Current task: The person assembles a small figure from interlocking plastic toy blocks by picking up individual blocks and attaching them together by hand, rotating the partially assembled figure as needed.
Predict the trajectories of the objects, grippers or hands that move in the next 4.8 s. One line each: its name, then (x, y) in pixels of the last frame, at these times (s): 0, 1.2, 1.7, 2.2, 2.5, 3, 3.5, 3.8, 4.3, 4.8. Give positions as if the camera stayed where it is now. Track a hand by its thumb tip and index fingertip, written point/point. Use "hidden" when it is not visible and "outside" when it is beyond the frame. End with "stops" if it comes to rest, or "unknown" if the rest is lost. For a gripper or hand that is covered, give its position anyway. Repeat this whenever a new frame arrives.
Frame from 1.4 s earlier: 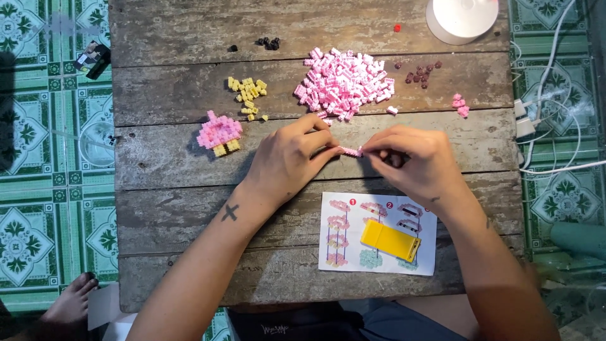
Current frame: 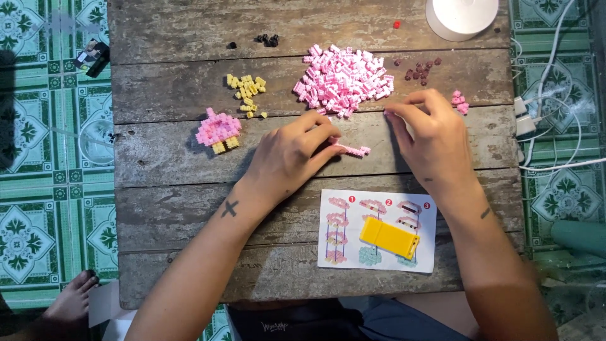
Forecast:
small light pink block: (387, 112) (346, 138) (341, 141) (340, 140) (340, 140) (338, 143) (338, 145) (338, 145) (336, 147) hidden
small pink block: hidden hidden hidden hidden hidden (346, 111) (367, 121) (362, 131) (362, 133) (342, 143)
left hand: (338, 146)/(335, 139) (335, 152)/(332, 151) (335, 152)/(335, 149) (334, 151)/(334, 150) (334, 151)/(335, 149) (332, 153)/(328, 150) (329, 154)/(329, 149) (330, 156)/(327, 149) (327, 159)/(326, 157) (330, 158)/(328, 157)
right hand: (392, 111)/(389, 109) (357, 142)/(352, 140) (352, 145)/(346, 142) (352, 145)/(345, 140) (352, 146)/(345, 140) (363, 115)/(352, 112) (363, 126)/(354, 117) (367, 135)/(368, 130) (369, 138)/(365, 137) (350, 149)/(348, 147)

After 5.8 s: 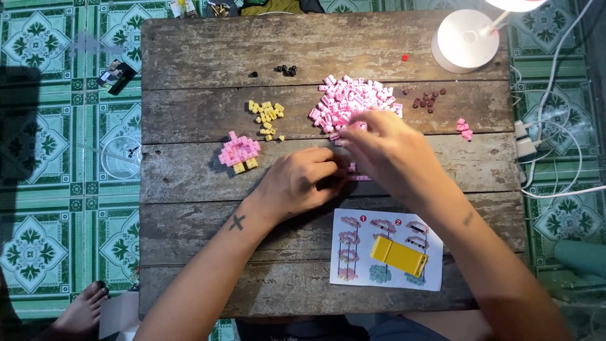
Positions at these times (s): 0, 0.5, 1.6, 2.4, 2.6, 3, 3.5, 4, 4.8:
tiny light pink single-stud block: hidden hidden hidden (380, 149) (379, 152) (379, 155) (379, 155) (371, 159) (358, 166)
left hand: (343, 185)/(334, 178) (343, 179)/(335, 178) (337, 182)/(335, 178) (337, 179)/(349, 164) (338, 179)/(349, 167) (341, 181)/(349, 168) (342, 180)/(349, 167) (345, 181)/(346, 173) (346, 180)/(347, 172)
right hand: (349, 143)/(344, 133) (355, 134)/(352, 123) (325, 105)/(326, 101) (386, 161)/(381, 148) (386, 165)/(377, 151) (406, 144)/(401, 130) (391, 162)/(388, 145) (378, 168)/(375, 164) (365, 171)/(366, 169)

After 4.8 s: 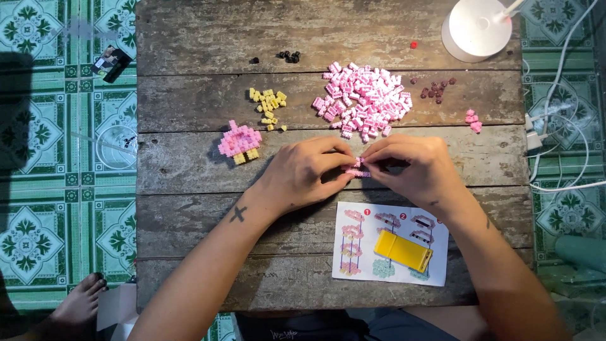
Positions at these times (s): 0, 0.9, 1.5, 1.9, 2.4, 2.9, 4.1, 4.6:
short pale pink block: hidden (414, 142) (389, 149) (373, 154) (365, 153) (372, 143) (373, 155) (371, 145)
right hand: (368, 166)/(369, 163) (368, 170)/(363, 161) (409, 154)/(402, 143) (384, 163)/(381, 156) (375, 158)/(365, 149) (382, 151)/(376, 145) (381, 156)/(379, 152) (378, 159)/(378, 152)

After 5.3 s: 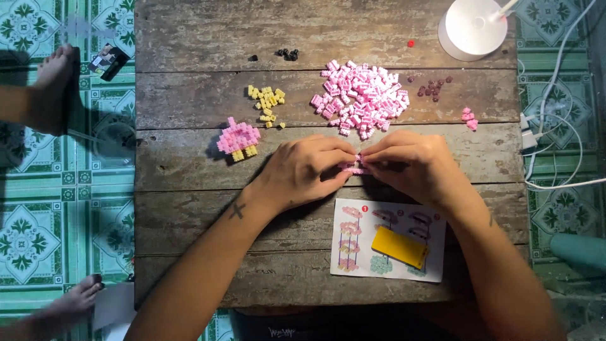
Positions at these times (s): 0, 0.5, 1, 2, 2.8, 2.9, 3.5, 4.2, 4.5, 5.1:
flat pink block layer: (357, 169) (358, 169) (357, 168) (357, 165) (355, 157) (352, 153) (347, 146) (345, 144) stops
left hand: (346, 170)/(346, 164) (347, 170)/(347, 165) (348, 172)/(350, 164) (351, 176)/(354, 151) (346, 167)/(356, 146) (348, 163)/(357, 141) (348, 156)/(348, 137) (350, 156)/(349, 134) (350, 156)/(350, 134) (350, 150)/(348, 134)
right hand: (371, 168)/(368, 163) (369, 169)/(369, 162) (369, 172)/(368, 161) (383, 134)/(374, 130) (383, 141)/(377, 137) (380, 143)/(375, 137) (373, 146)/(369, 141) (370, 150)/(363, 141) (369, 152)/(364, 141) (362, 152)/(360, 130)

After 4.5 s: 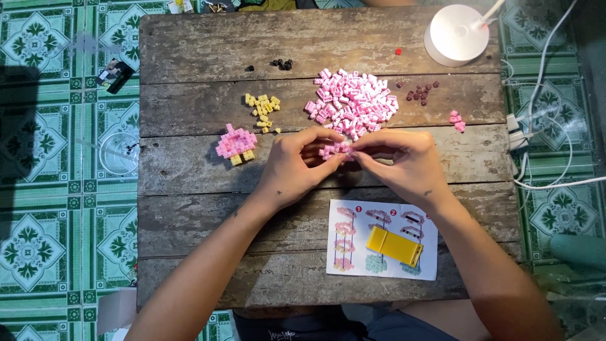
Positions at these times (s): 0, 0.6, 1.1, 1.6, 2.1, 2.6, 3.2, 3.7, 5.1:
flat pink block layer: (336, 150) (335, 150) (334, 149) (335, 151) (337, 151) (340, 149) (341, 158) (335, 167) (315, 171)
pink block figure with yellow feet: (237, 144) (237, 144) (237, 144) (237, 144) (237, 144) (237, 144) (237, 144) (234, 147) (314, 174)
left hand: (342, 161)/(341, 141) (341, 156)/(339, 141) (339, 153)/(337, 140) (337, 154)/(340, 141) (340, 156)/(343, 143) (339, 157)/(344, 144) (340, 164)/(349, 148) (224, 139)/(225, 132) (294, 169)/(304, 165)
right hand: (359, 157)/(354, 147) (352, 157)/(350, 137) (354, 163)/(354, 149) (353, 162)/(353, 148) (349, 161)/(345, 145) (354, 158)/(351, 148) (357, 162)/(354, 148) (358, 167)/(351, 158) (338, 173)/(337, 171)

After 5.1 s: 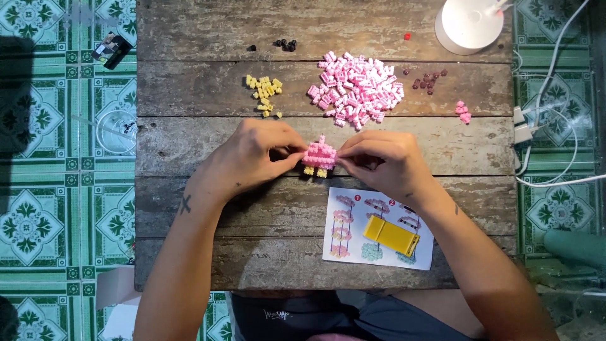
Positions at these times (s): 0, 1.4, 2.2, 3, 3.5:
flat pink block layer: (320, 156) (324, 138) (318, 128) (314, 129) (325, 123)
pink block figure with yellow feet: (319, 159) (323, 144) (315, 136) (310, 137) (322, 132)
left hand: (298, 154)/(308, 149) (323, 150)/(328, 124) (316, 142)/(326, 113) (317, 149)/(319, 114) (324, 141)/(322, 108)
right hand: (343, 160)/(342, 157) (350, 156)/(344, 148) (525, 281)/(522, 268) (511, 239)/(517, 229) (333, 132)/(333, 110)

